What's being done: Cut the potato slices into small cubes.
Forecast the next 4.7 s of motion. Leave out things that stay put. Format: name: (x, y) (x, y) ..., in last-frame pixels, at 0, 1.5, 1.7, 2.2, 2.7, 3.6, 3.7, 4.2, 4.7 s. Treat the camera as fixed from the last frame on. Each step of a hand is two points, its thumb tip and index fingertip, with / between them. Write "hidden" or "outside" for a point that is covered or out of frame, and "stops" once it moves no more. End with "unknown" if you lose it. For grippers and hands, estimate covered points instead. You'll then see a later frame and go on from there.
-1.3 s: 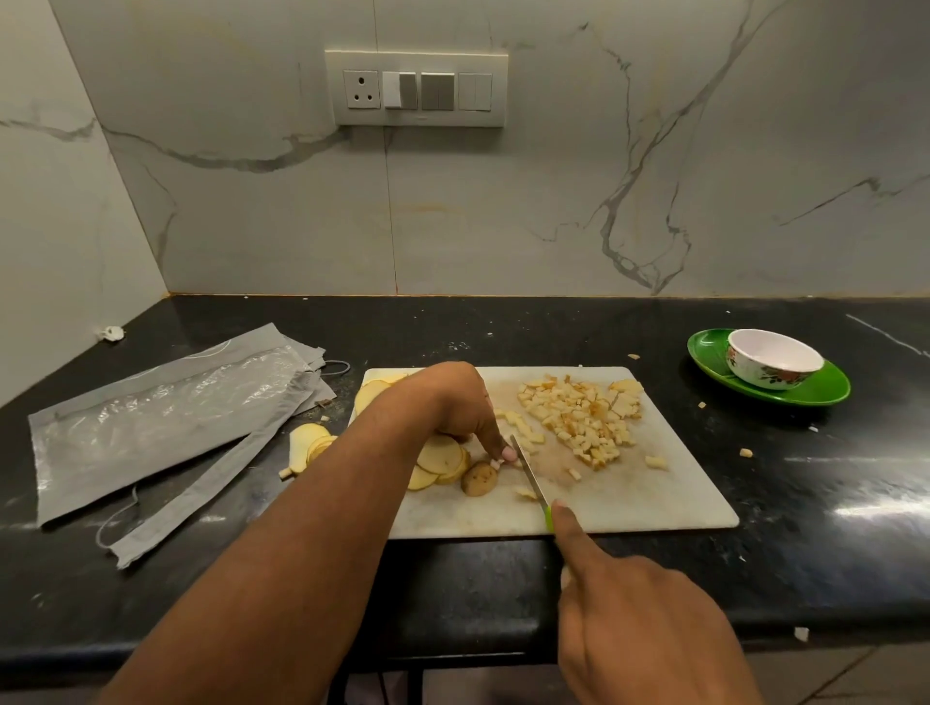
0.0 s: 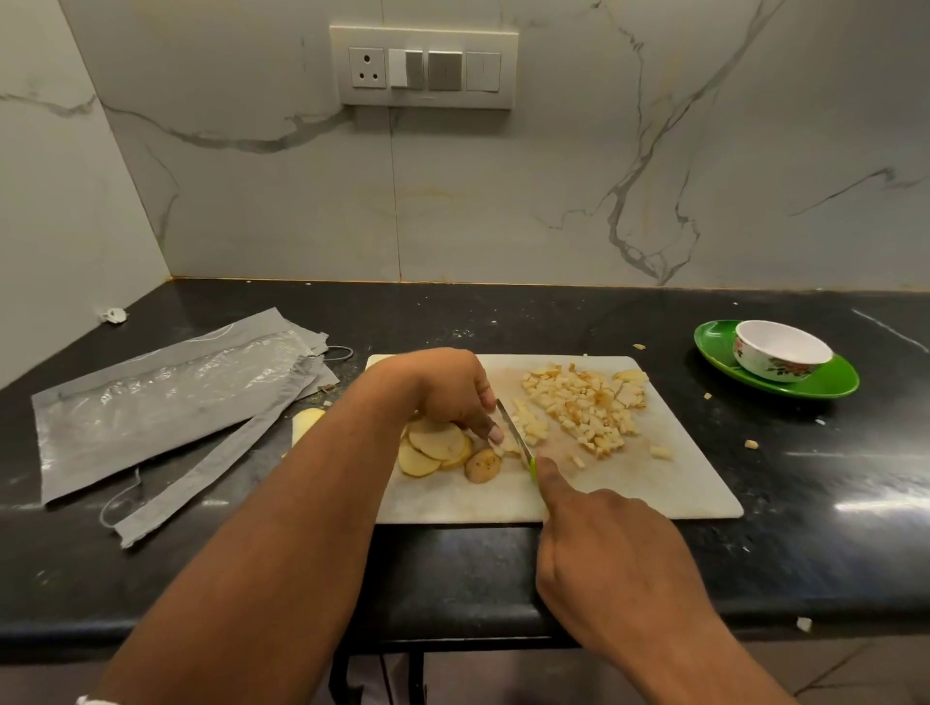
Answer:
green-handled knife: (529, 459) (525, 455) (532, 461) (570, 462) (568, 402) (575, 455) (589, 453) (630, 480) (567, 447)
small batch of diced potato: (527, 424) (527, 424) (527, 424) (527, 424) (527, 424) (564, 416) (566, 414) (562, 409) (560, 407)
left hand: (502, 437)/(489, 416) (500, 419)/(505, 416) (499, 422)/(502, 417) (526, 373)/(511, 390) (542, 376)/(566, 334) (544, 347)/(536, 358) (546, 352)/(537, 357) (536, 354)/(533, 355) (506, 345)/(509, 345)
right hand: (546, 501)/(541, 421) (534, 493)/(541, 421) (550, 510)/(550, 432) (589, 496)/(582, 420) (584, 425)/(576, 379) (593, 486)/(586, 412) (607, 490)/(600, 413) (651, 529)/(627, 446) (590, 480)/(574, 408)

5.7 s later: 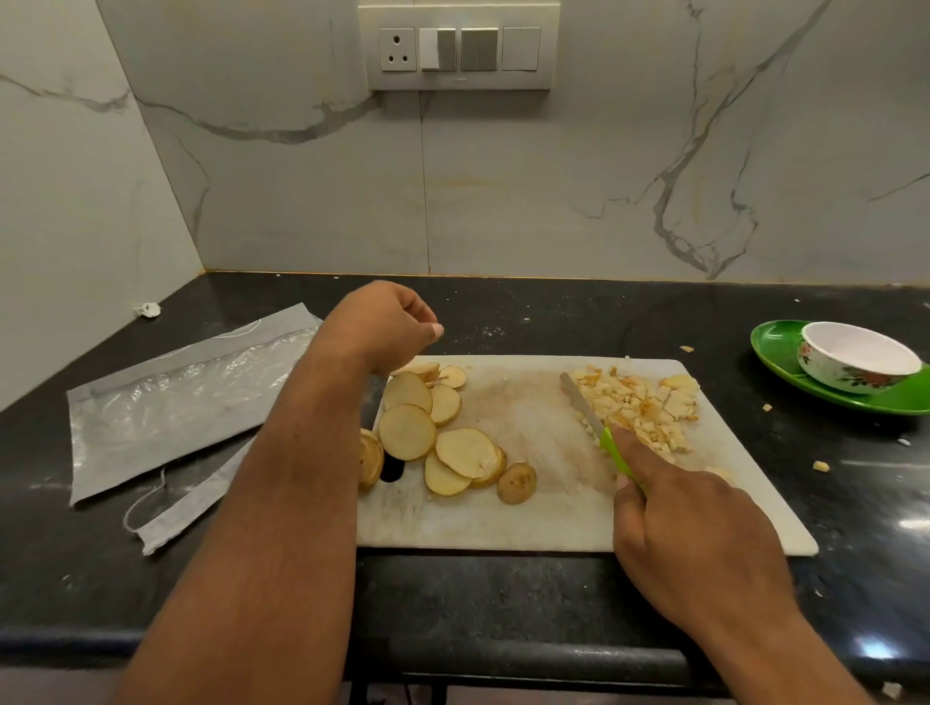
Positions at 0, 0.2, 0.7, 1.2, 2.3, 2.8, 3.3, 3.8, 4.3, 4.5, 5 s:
green-handled knife: (603, 433) (603, 433) (589, 435) (594, 440) (593, 439) (529, 426) (567, 437) (592, 494) (586, 460) (585, 439) (615, 497)
small stack of potato slices: (368, 458) (368, 458) (368, 458) (354, 451) hidden (462, 396) (462, 396) hidden hidden hidden hidden
round potato slice: (407, 432) (407, 432) (407, 432) (407, 432) (407, 432) (407, 436) (414, 422) (530, 388) (528, 400) stops
left hand: (440, 325)/(436, 326) (451, 357)/(424, 356) (443, 336)/(420, 339) (392, 493)/(370, 419) (494, 393)/(493, 362) (444, 427)/(416, 390) (438, 401)/(419, 383) (510, 362)/(545, 361) (517, 392)/(532, 360) (531, 400)/(527, 373) (520, 403)/(517, 377)
right hand: (625, 460)/(620, 395) (624, 460)/(617, 395) (610, 458)/(600, 402) (620, 467)/(603, 410) (618, 461)/(601, 404) (546, 448)/(535, 390) (589, 467)/(577, 401) (591, 546)/(606, 451) (593, 502)/(603, 421) (597, 476)/(600, 406) (620, 537)/(624, 448)

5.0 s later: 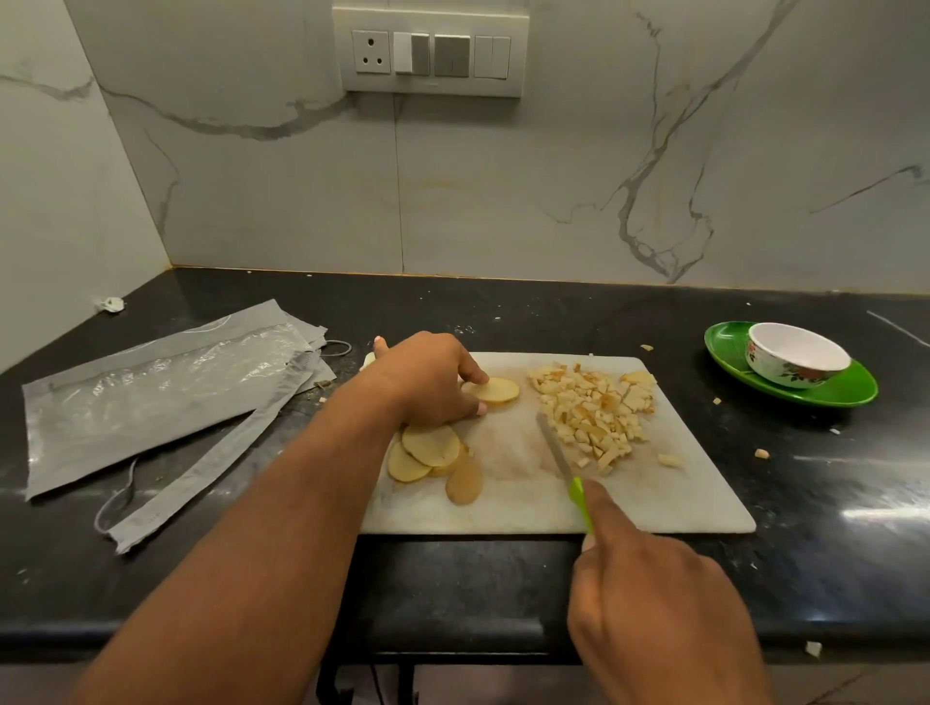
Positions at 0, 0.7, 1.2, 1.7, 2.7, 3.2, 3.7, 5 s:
green-handled knife: (573, 481) (533, 406) (536, 403) (552, 427) (537, 449) (517, 416) (509, 399) (515, 403)
left hand: (488, 397)/(486, 373) (502, 391)/(495, 385) (502, 391)/(492, 388) (502, 391)/(487, 388) (494, 392)/(488, 393) (495, 392)/(481, 394) (490, 391)/(476, 391) (484, 391)/(471, 389)
right hand: (576, 517)/(582, 436) (548, 426)/(538, 379) (553, 423)/(543, 373) (566, 451)/(554, 386) (551, 472)/(542, 404) (531, 438)/(521, 394) (522, 411)/(515, 379) (532, 416)/(525, 377)

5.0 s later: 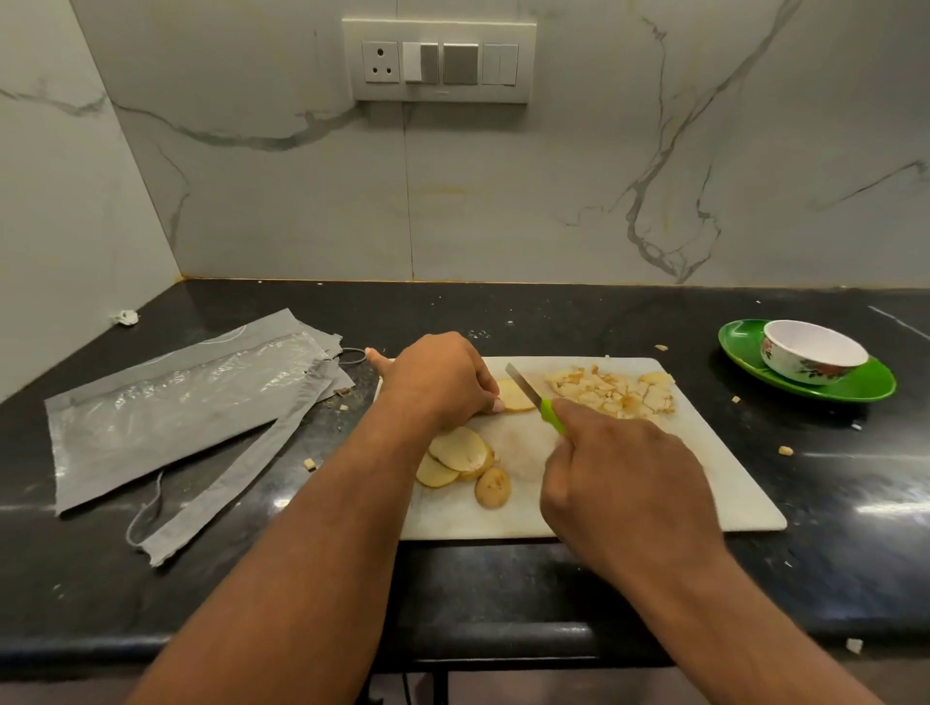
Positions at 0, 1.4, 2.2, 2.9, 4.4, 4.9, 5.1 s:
green-handled knife: (543, 406) (521, 404) (513, 411) (622, 426) (595, 446) stops
round potato slice: (513, 395) (513, 395) (513, 395) (533, 392) (515, 409) stops
left hand: (505, 395)/(491, 393) (491, 392)/(488, 392) (489, 397)/(491, 403) (565, 400)/(527, 363) (478, 378)/(499, 349) (488, 379)/(498, 355) (482, 377)/(507, 358)
right hand: (562, 419)/(551, 379) (532, 419)/(526, 382) (519, 434)/(513, 393) (641, 464)/(633, 412) (611, 470)/(605, 412) stops

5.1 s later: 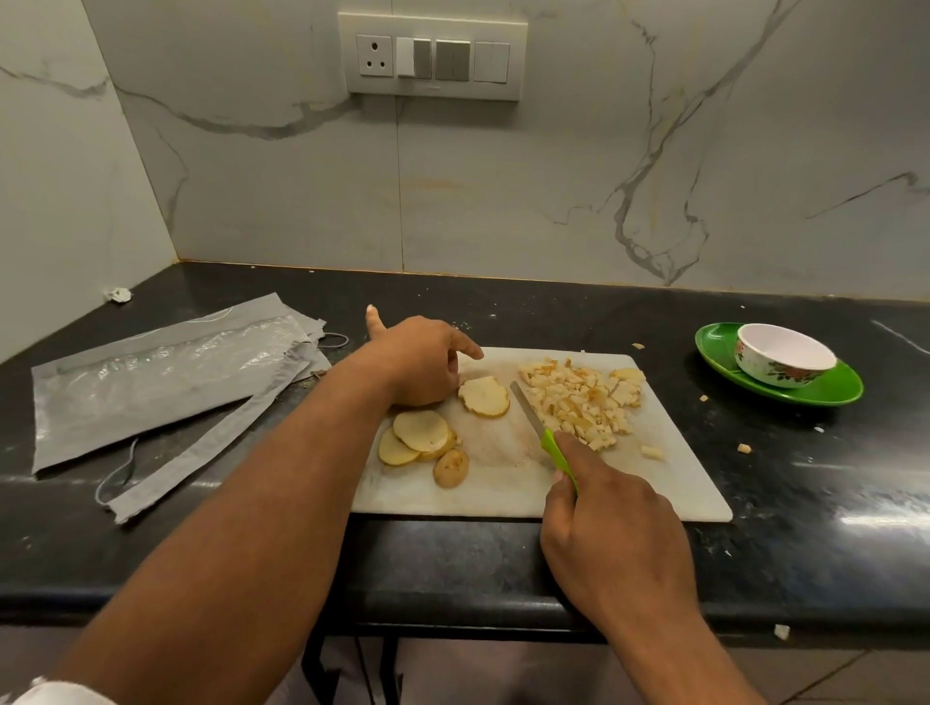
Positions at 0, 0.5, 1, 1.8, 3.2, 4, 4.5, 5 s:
green-handled knife: (545, 435) (544, 433) (525, 417) (511, 400) (523, 466) (507, 440) (494, 394) (514, 464)
left hand: (454, 365)/(481, 348) (477, 353)/(491, 310) (496, 407)/(476, 365) (496, 399)/(479, 386) (492, 399)/(481, 385) (490, 396)/(473, 388) (477, 394)/(476, 388) (479, 393)/(475, 386)
right hand: (562, 451)/(564, 399) (558, 451)/(564, 397) (538, 442)/(538, 387) (521, 417)/(517, 366) (531, 502)/(528, 422) (516, 475)/(512, 406) (505, 412)/(501, 369) (516, 488)/(522, 411)

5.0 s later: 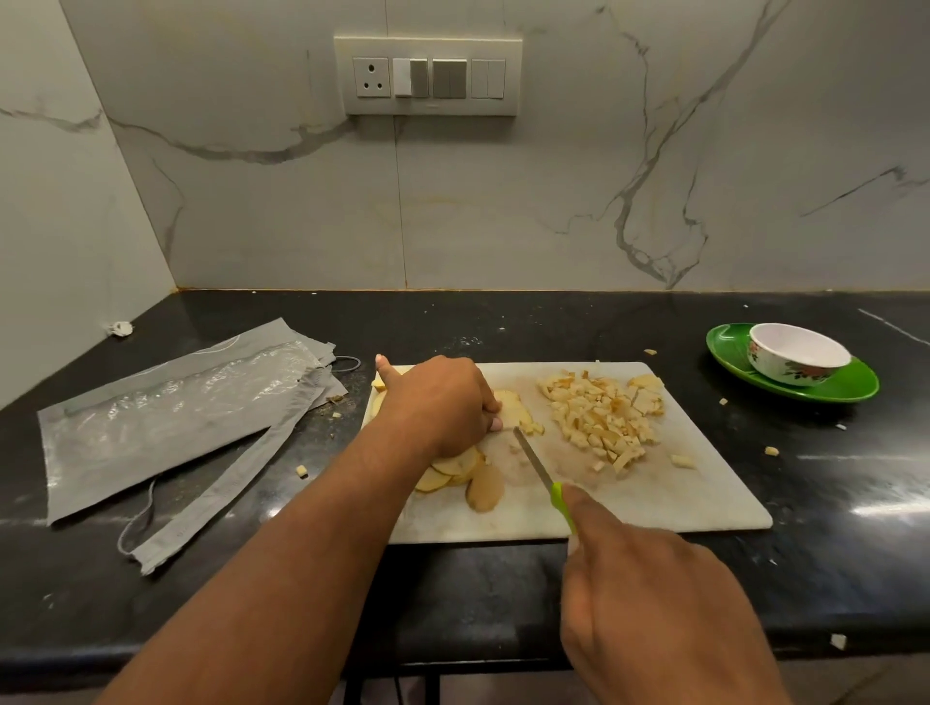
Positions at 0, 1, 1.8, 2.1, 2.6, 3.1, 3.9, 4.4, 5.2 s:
green-handled knife: (554, 486) (529, 425) (549, 472) (549, 435) (516, 449) (534, 451) (552, 438) (549, 443) (548, 494)
round potato slice: (511, 411) (511, 411) (511, 411) (511, 411) (510, 410) (533, 407) (545, 399) stops
round potato slice: (456, 461) (456, 461) (456, 461) (456, 461) (456, 461) (456, 461) (456, 461) (449, 446) (493, 399)
left hand: (501, 410)/(495, 404) (503, 410)/(486, 409) (503, 409)/(487, 410) (495, 404)/(490, 407) (465, 357)/(475, 351) (455, 347)/(464, 343) (444, 371)/(436, 350) (454, 482)/(459, 431) (504, 371)/(496, 375)
right hand: (559, 511)/(556, 430) (542, 442)/(533, 392) (565, 494)/(554, 421) (562, 458)/(562, 394) (527, 481)/(527, 412) (547, 488)/(546, 416) (570, 470)/(568, 403) (563, 468)/(561, 401) (561, 528)/(556, 437)

